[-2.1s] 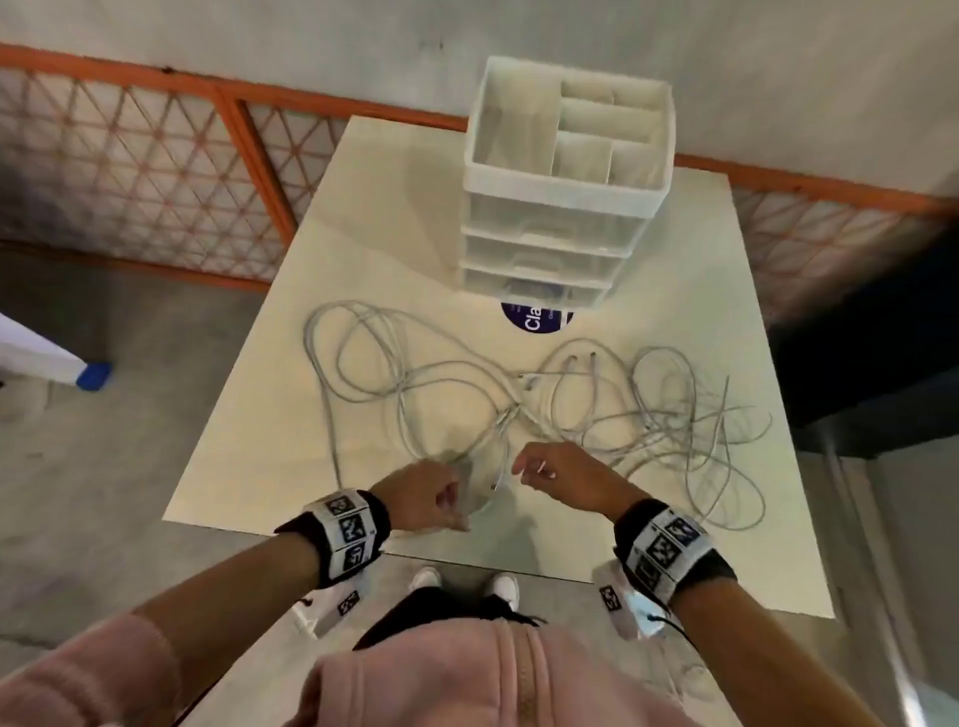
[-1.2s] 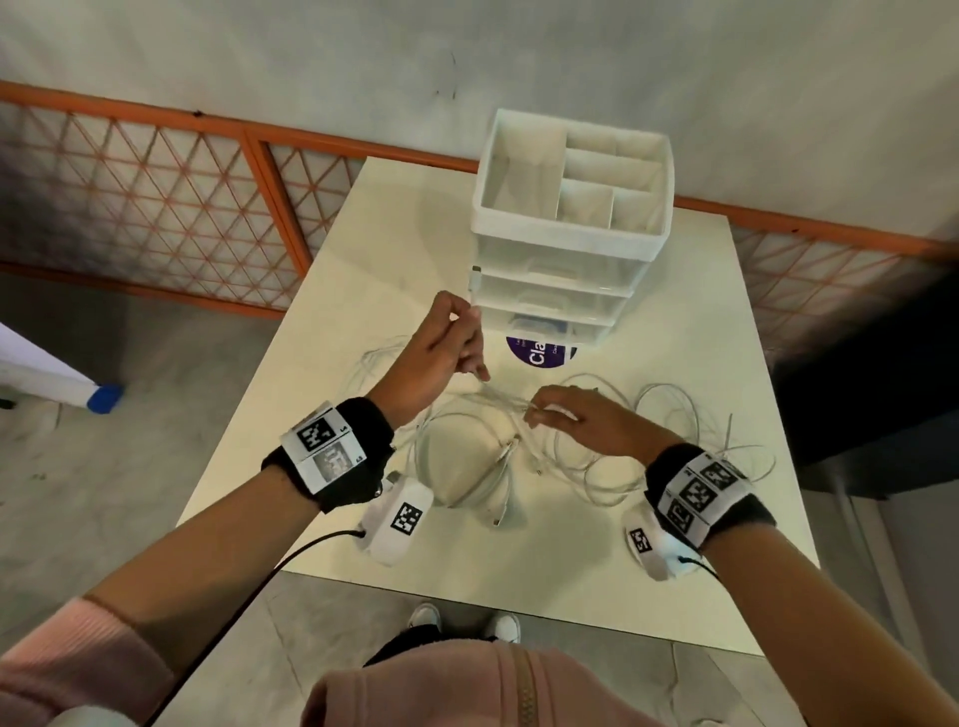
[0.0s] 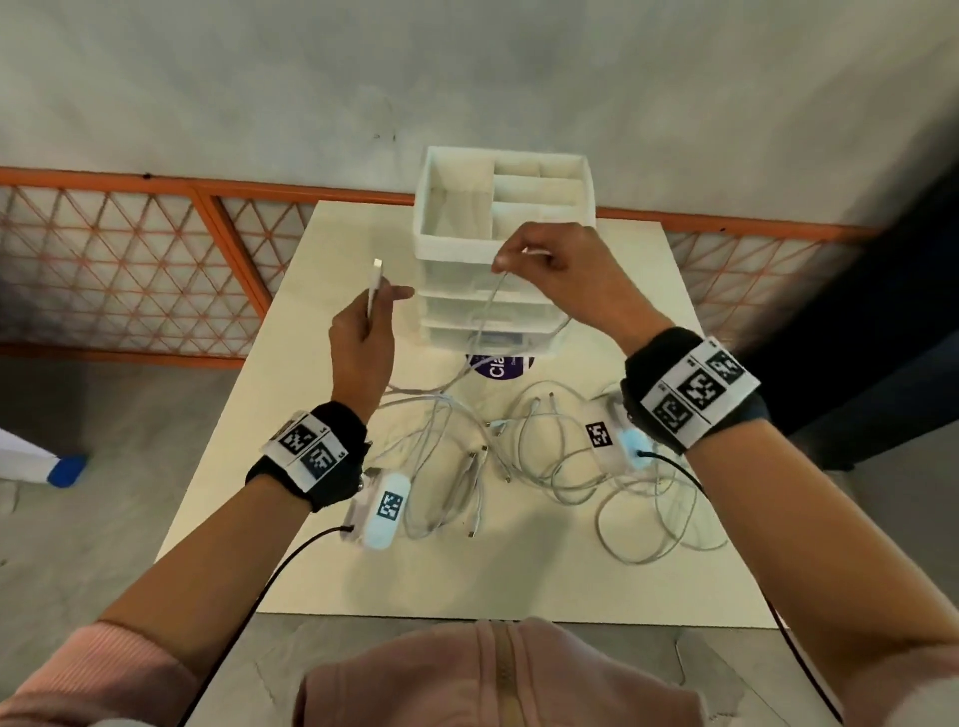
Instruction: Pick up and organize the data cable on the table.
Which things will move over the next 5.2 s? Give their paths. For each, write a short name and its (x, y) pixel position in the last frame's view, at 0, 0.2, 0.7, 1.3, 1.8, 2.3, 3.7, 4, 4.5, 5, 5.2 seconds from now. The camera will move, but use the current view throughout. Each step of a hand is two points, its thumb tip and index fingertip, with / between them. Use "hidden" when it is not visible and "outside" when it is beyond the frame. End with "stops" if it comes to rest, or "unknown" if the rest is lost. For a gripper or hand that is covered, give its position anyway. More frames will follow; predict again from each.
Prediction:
bunch of white data cables: (465, 412) (476, 406) (473, 403) (500, 409) (516, 406) (501, 420) (461, 415) (429, 386) (470, 405) (452, 378) (476, 331)
left hand: (383, 284)/(410, 291) (478, 309)/(497, 324) (345, 242)/(356, 256) (457, 244)/(481, 282) (355, 207)/(365, 251) (398, 340)/(389, 366) (439, 332)/(456, 358) (405, 265)/(421, 304) (463, 388)/(450, 382) (454, 315)/(451, 339) (379, 235)/(390, 266)
right hand: (501, 251)/(500, 260) (506, 235)/(510, 230) (523, 337)/(513, 347) (475, 249)/(477, 249) (550, 369)/(544, 388) (622, 343)/(604, 340) (442, 370)/(469, 349) (409, 426)/(404, 420) (491, 344)/(474, 351) (471, 326)/(471, 332) (487, 382)/(490, 391)

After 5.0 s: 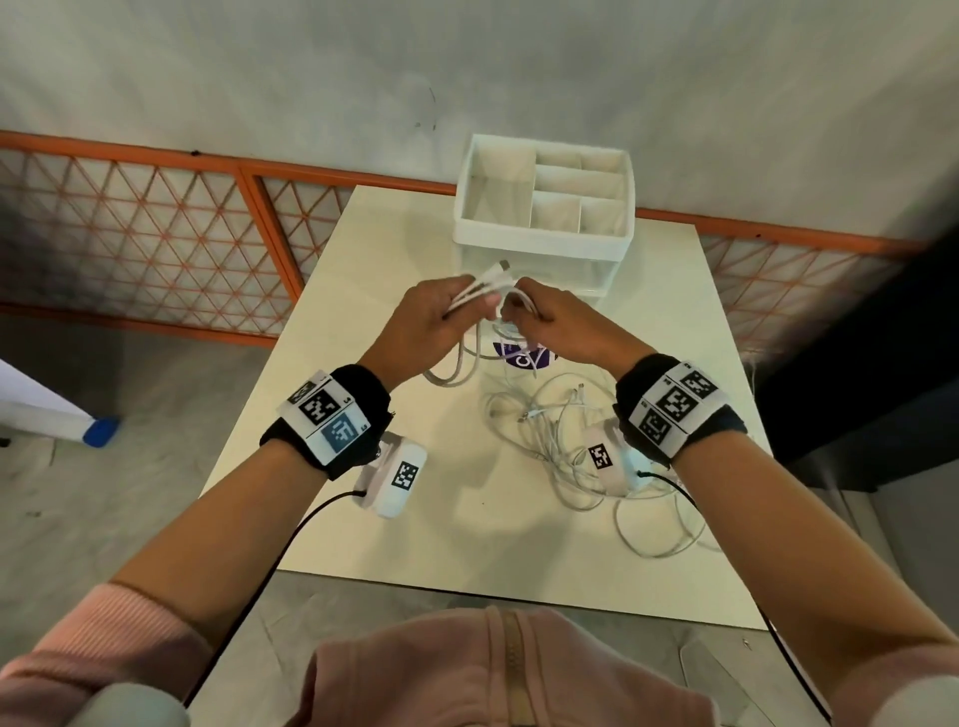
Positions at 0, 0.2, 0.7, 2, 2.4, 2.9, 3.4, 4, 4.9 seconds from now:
bunch of white data cables: (487, 357) (513, 313) (487, 338) (380, 343) (443, 416) (487, 392) (471, 372) (510, 417) (471, 385)
left hand: (495, 295)/(491, 317) (432, 210)/(440, 241) (430, 260)/(396, 232) (371, 285)/(354, 312) (427, 382)/(419, 379) (474, 307)/(479, 347) (294, 205)/(333, 239) (537, 371)/(501, 360) (424, 290)/(389, 288)
right hand: (508, 309)/(507, 315) (517, 366)/(520, 375) (524, 292)/(522, 301) (542, 447)/(515, 434) (532, 389)/(527, 386) (476, 309)/(497, 278) (609, 423)/(600, 436) (535, 357)/(523, 368) (566, 339)/(559, 353)

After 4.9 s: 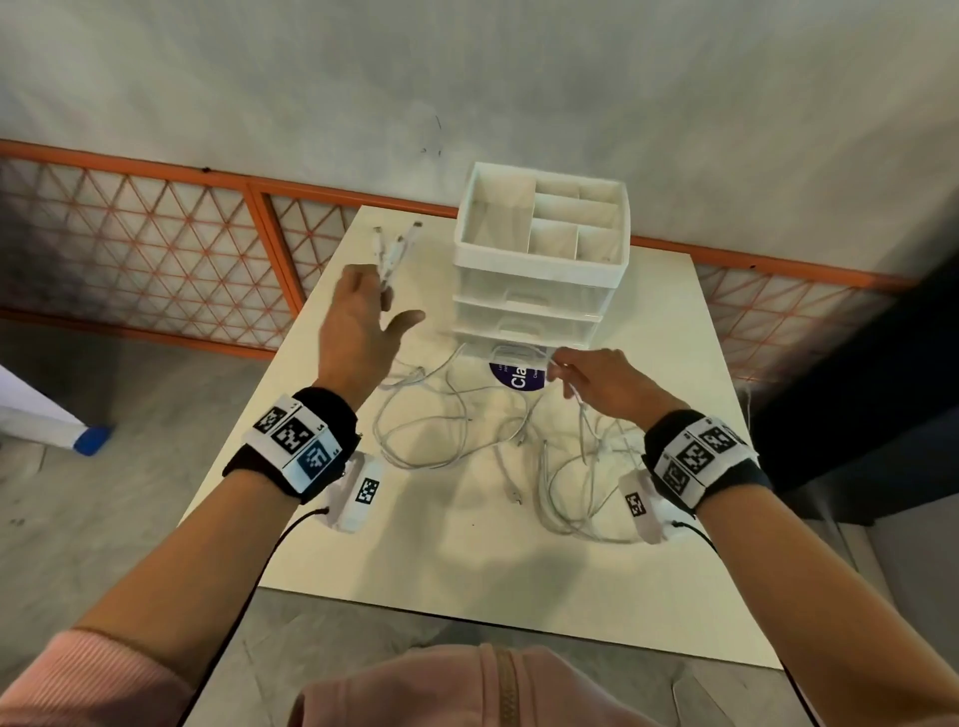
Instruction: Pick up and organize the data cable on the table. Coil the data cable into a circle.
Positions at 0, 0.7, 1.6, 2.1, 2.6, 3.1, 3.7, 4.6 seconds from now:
bunch of white data cables: (465, 405) (433, 414) (400, 397) (412, 406) (405, 405) (399, 320) (378, 327) (381, 347)
left hand: (421, 310)/(388, 307) (421, 335)/(393, 337) (353, 258)/(302, 279) (387, 343)/(384, 373) (367, 309)/(369, 339) (325, 234)/(339, 269) (342, 289)/(349, 319) (397, 370)/(385, 386)
right hand: (560, 363)/(553, 376) (456, 398)/(456, 367) (460, 396)/(451, 400) (404, 341)/(416, 350) (428, 347)/(432, 337) (432, 348)/(430, 364) (405, 300)/(397, 309) (387, 342)/(393, 331)

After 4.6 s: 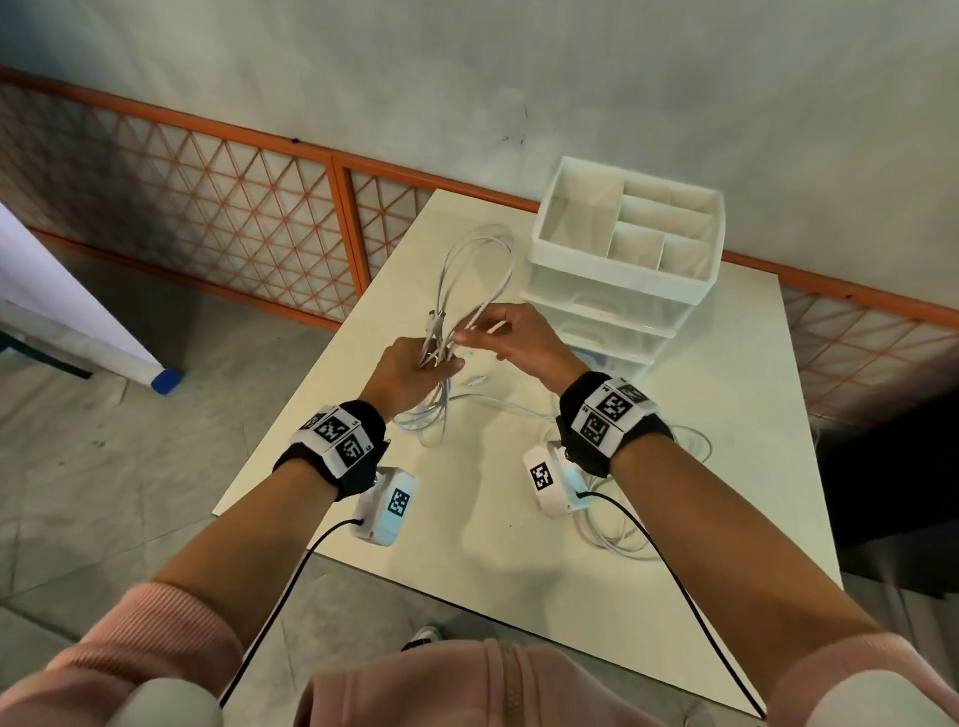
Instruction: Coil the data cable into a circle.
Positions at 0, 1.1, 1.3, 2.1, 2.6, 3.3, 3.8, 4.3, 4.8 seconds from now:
bunch of white data cables: (447, 337) (405, 353) (411, 360) (513, 391) (504, 391) (504, 408) (479, 385) (481, 385) (494, 393)
left hand: (458, 362)/(445, 377) (420, 361)/(400, 387) (422, 361)/(412, 386) (533, 306)/(501, 334) (471, 282)/(482, 309) (527, 332)/(529, 352) (404, 290)/(393, 286) (417, 275)/(439, 304) (482, 302)/(475, 336)
right hand: (455, 334)/(461, 322) (433, 409)/(426, 404) (439, 397)/(434, 402) (583, 294)/(578, 295) (544, 361)/(547, 393) (551, 326)/(545, 357) (619, 370)/(621, 399) (628, 402)/(632, 412) (586, 368)/(585, 389)

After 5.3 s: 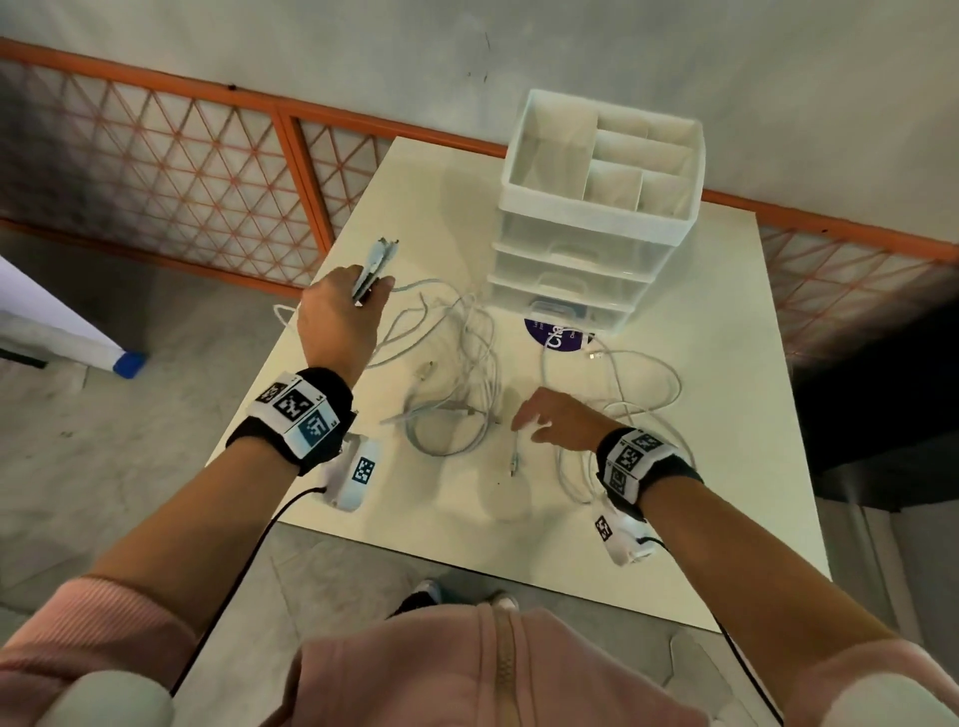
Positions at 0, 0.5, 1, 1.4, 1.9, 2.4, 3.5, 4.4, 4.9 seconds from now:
bunch of white data cables: (442, 360) (462, 385) (491, 389) (463, 347) (499, 382) (456, 355) (480, 380) (540, 370) (536, 370)
left hand: (385, 276)/(371, 296) (468, 321)/(447, 349) (507, 307)/(509, 336) (347, 235)/(369, 251) (540, 300)/(530, 337) (430, 249)/(429, 277) (496, 291)/(458, 308) (580, 281)/(583, 316) (580, 299)/(584, 338)
right hand: (536, 442)/(519, 430) (527, 383)/(532, 379) (503, 349)/(529, 332) (587, 412)/(611, 441) (536, 336)/(540, 370) (579, 363)/(584, 387) (565, 368)/(554, 369) (582, 253)/(572, 249) (596, 247)/(577, 233)

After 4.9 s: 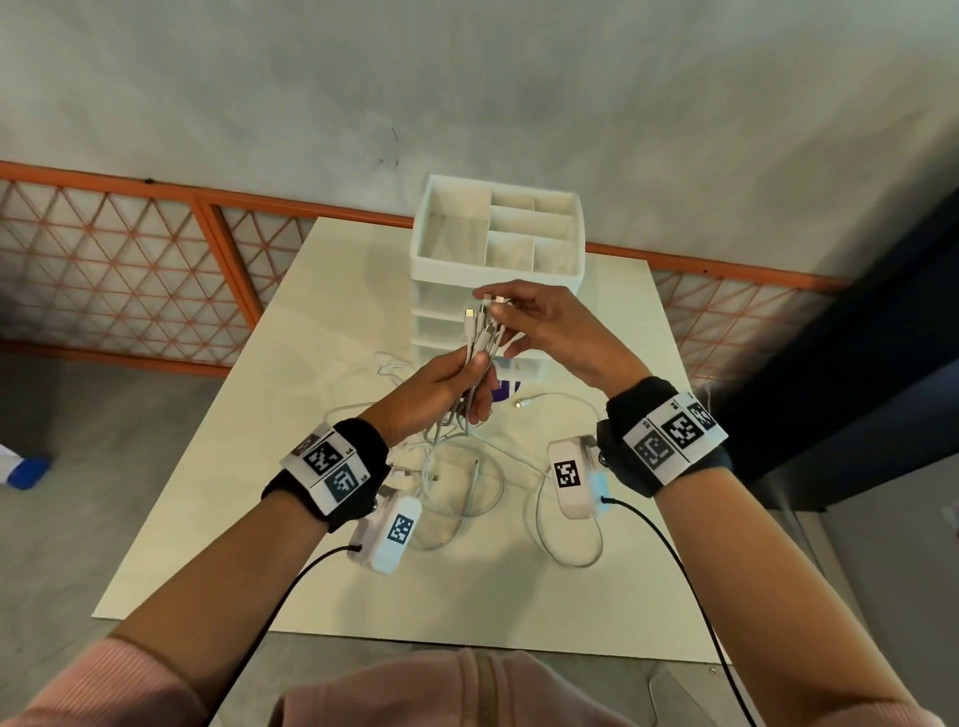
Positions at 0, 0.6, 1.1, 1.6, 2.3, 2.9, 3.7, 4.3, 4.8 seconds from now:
bunch of white data cables: (454, 423) (458, 419) (459, 415) (459, 415) (458, 418) (460, 417) (466, 391) (508, 418) (477, 407)
left hand: (485, 352)/(495, 387) (486, 332)/(502, 364) (470, 329)/(494, 344) (486, 341)/(503, 372) (493, 345)/(494, 346) (495, 337)/(500, 346) (434, 276)/(384, 291) (465, 333)/(453, 337) (390, 323)/(369, 340)
right hand: (491, 307)/(475, 295) (483, 320)/(479, 315) (487, 318)/(484, 322) (493, 320)/(483, 322) (501, 297)/(497, 302) (473, 301)/(476, 294) (499, 406)/(535, 422) (484, 369)/(521, 386) (532, 349)/(561, 372)

